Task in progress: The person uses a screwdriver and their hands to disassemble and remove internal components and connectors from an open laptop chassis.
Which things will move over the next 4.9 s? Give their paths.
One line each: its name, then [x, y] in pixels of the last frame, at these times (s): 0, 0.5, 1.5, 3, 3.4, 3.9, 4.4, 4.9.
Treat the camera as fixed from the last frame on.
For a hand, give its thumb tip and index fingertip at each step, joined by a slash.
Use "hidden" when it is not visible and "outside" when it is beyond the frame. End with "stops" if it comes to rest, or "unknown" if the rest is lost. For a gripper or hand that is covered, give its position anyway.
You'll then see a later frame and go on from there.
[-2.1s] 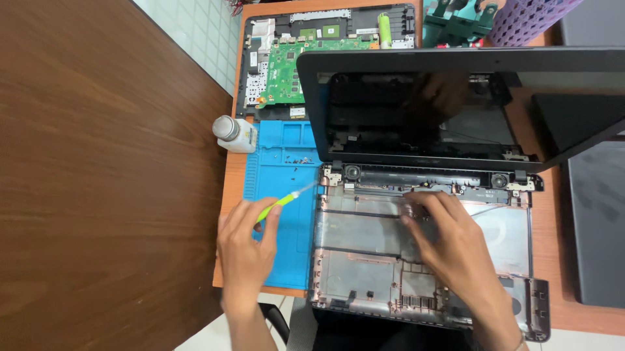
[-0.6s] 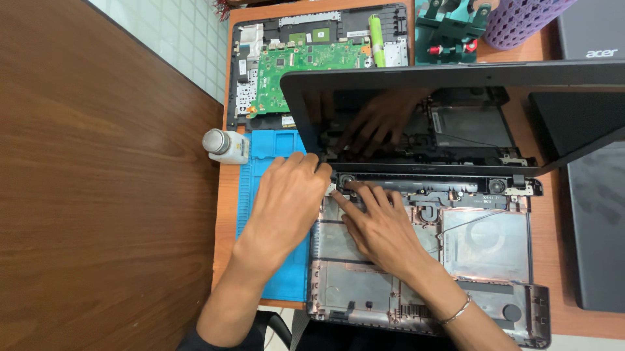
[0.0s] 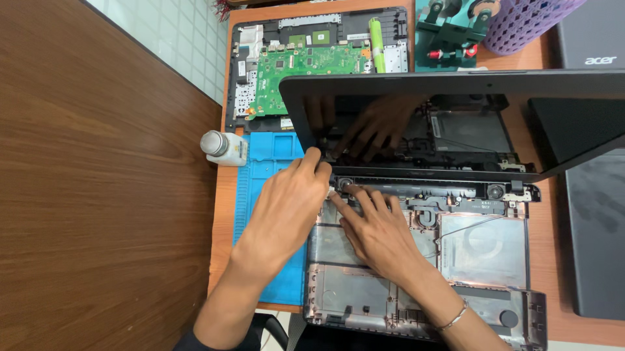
left hand: [308, 191]/[317, 180] [304, 196]/[313, 188] [308, 190]/[311, 185] [319, 185]/[302, 187] [310, 187]/[301, 187] [316, 185]/[305, 189] stops
right hand: [344, 224]/[335, 192] [344, 225]/[335, 192] [366, 238]/[335, 189] stops

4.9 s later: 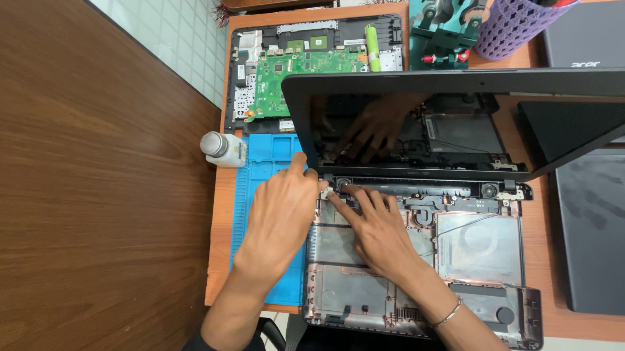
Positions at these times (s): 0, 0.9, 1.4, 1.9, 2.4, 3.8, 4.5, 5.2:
left hand: [319, 182]/[305, 185] [315, 187]/[304, 183] [301, 195]/[308, 175] [309, 193]/[303, 178] [315, 185]/[297, 190] [313, 188]/[296, 189] [302, 189]/[304, 175] [310, 187]/[292, 190]
right hand: [365, 238]/[334, 191] [364, 239]/[334, 191] [363, 237]/[334, 191] [365, 234]/[334, 190] [355, 231]/[334, 192] stops

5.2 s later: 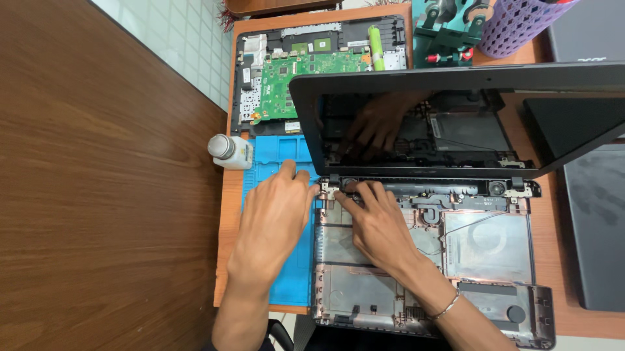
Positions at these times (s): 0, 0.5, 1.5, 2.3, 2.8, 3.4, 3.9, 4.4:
left hand: [317, 186]/[299, 189] [316, 189]/[298, 190] [323, 202]/[325, 190] [325, 200]/[330, 191] [328, 191]/[326, 188] [326, 194]/[323, 186] [324, 196]/[328, 190] [331, 194]/[325, 188]

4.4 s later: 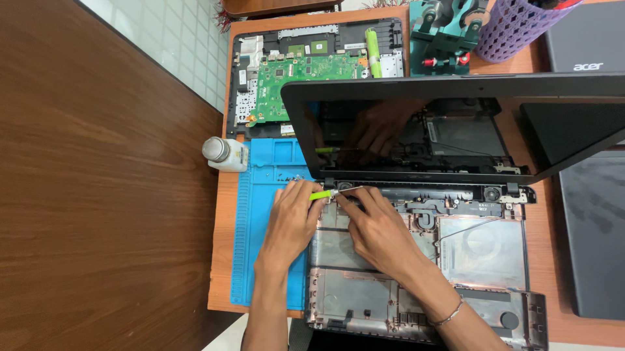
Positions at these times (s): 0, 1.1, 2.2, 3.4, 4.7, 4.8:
small lime-green screwdriver: [322, 194] [276, 204] [310, 205] hidden hidden hidden
left hand: [326, 199]/[320, 192] [282, 206]/[279, 201] [307, 209]/[295, 214] [310, 200]/[315, 193] [321, 194]/[317, 199] [318, 195]/[315, 198]
right hand: [355, 224]/[340, 195] [354, 226]/[333, 200] [355, 226]/[335, 198] [365, 234]/[334, 195] stops

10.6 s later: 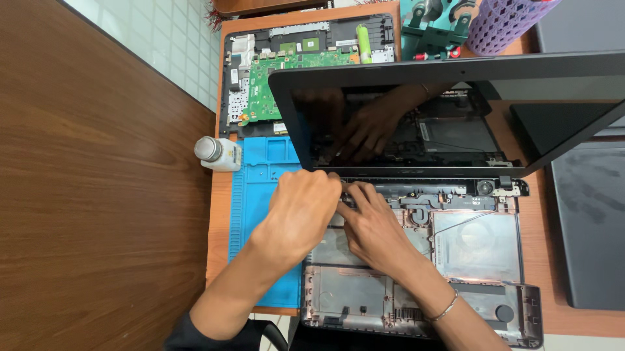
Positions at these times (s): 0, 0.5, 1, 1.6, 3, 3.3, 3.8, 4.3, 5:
left hand: [319, 201]/[321, 198] [317, 201]/[320, 199] [317, 202]/[318, 201] [321, 199]/[323, 199] [304, 205]/[314, 191] [311, 195]/[312, 195] [308, 206]/[318, 193] [314, 199]/[311, 202] [310, 207]/[313, 197]

